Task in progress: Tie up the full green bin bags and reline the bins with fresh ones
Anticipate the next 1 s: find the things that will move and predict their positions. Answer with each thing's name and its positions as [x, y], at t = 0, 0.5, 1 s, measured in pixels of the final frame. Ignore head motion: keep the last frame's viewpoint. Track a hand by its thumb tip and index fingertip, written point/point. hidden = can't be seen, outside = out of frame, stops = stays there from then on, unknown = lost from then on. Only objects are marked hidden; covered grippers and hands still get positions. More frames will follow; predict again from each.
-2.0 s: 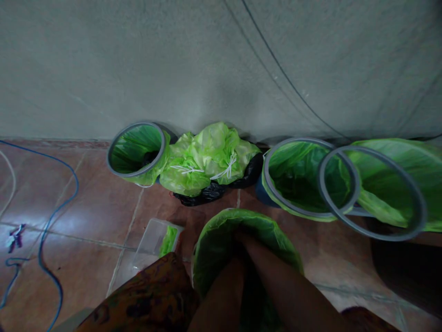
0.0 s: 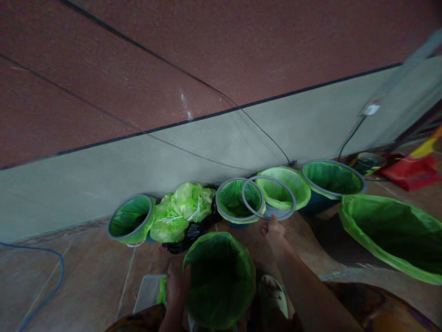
grey plastic bin rim ring: [269, 198] [243, 203] [220, 267]
right hand: [271, 212]/[267, 215] [259, 223]/[260, 225] [244, 264]/[244, 269]

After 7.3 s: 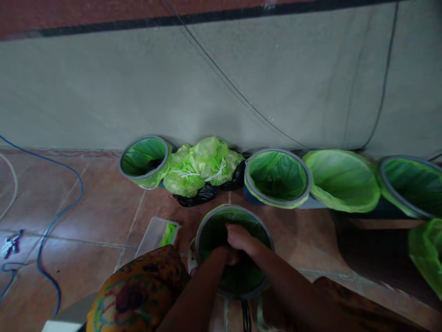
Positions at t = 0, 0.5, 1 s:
right hand: [230, 238]/[223, 235] [234, 235]/[228, 227] [239, 237]/[234, 232]

